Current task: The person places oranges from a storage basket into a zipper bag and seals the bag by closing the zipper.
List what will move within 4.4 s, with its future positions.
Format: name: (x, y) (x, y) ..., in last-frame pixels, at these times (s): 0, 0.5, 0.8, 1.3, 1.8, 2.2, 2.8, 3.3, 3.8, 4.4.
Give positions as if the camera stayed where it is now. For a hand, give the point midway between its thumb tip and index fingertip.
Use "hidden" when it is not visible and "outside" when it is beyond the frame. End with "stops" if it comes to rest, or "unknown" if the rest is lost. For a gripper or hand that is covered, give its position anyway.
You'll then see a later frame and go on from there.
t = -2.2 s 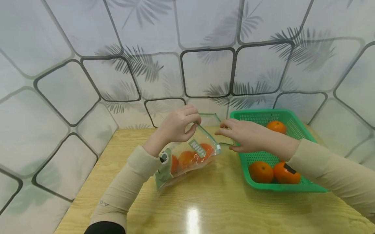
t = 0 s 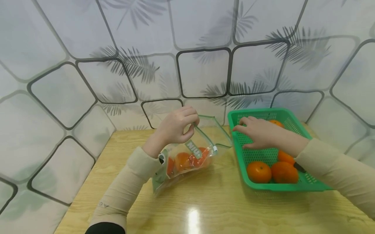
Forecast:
orange: (275, 124) (275, 124) (275, 124) (275, 124) (275, 124) (275, 124) (266, 128) stops
right hand: (238, 140) (241, 138) (245, 136) (249, 135) (253, 134) (257, 133) (264, 130) (269, 130) stops

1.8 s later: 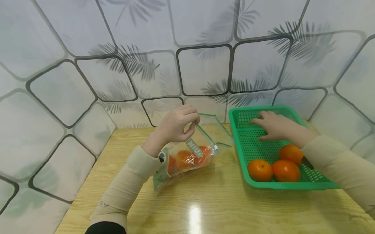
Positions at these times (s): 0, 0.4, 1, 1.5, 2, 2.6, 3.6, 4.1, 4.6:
right hand: (254, 132) (259, 131) (266, 129) (270, 128) stops

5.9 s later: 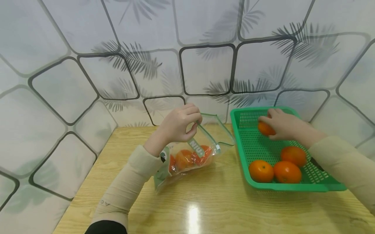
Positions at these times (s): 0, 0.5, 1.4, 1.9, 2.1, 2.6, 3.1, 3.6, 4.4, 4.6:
orange: (267, 127) (261, 127) (253, 126) (249, 127) (247, 127) (241, 125) (237, 125) (230, 127) (224, 131) (223, 132)
right hand: (264, 129) (257, 130) (251, 131) (247, 132) (245, 132) (240, 131) (235, 130) (228, 131) (222, 135) (221, 136)

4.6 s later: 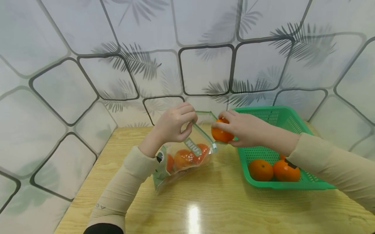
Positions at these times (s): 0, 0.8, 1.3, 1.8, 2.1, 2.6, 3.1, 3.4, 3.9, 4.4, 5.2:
orange: (222, 131) (221, 134) (213, 143) (210, 142) stops
right hand: (220, 135) (219, 138) (218, 139) (220, 138) (222, 138) (226, 137) (233, 136) (238, 138) (248, 148) (251, 159) (255, 172)

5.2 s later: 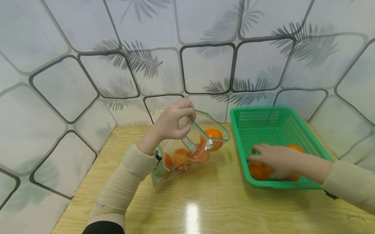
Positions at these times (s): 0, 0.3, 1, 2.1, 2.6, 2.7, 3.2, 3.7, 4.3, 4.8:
orange: (260, 170) (260, 171) (260, 171) (259, 170) (258, 160) (257, 158) (256, 150) (253, 140) (249, 136) (241, 131)
right hand: (255, 171) (256, 171) (255, 171) (255, 170) (254, 161) (254, 160) (253, 152) (250, 142) (245, 138) (238, 134)

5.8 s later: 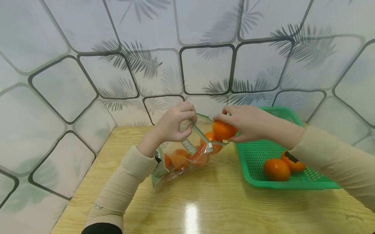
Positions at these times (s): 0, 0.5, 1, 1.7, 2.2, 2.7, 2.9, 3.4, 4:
orange: (224, 129) (219, 129) (216, 130) (212, 130) (209, 131) (207, 132) (206, 131) (204, 131) (201, 133)
right hand: (222, 131) (217, 130) (214, 132) (209, 132) (206, 133) (204, 133) (207, 131) stops

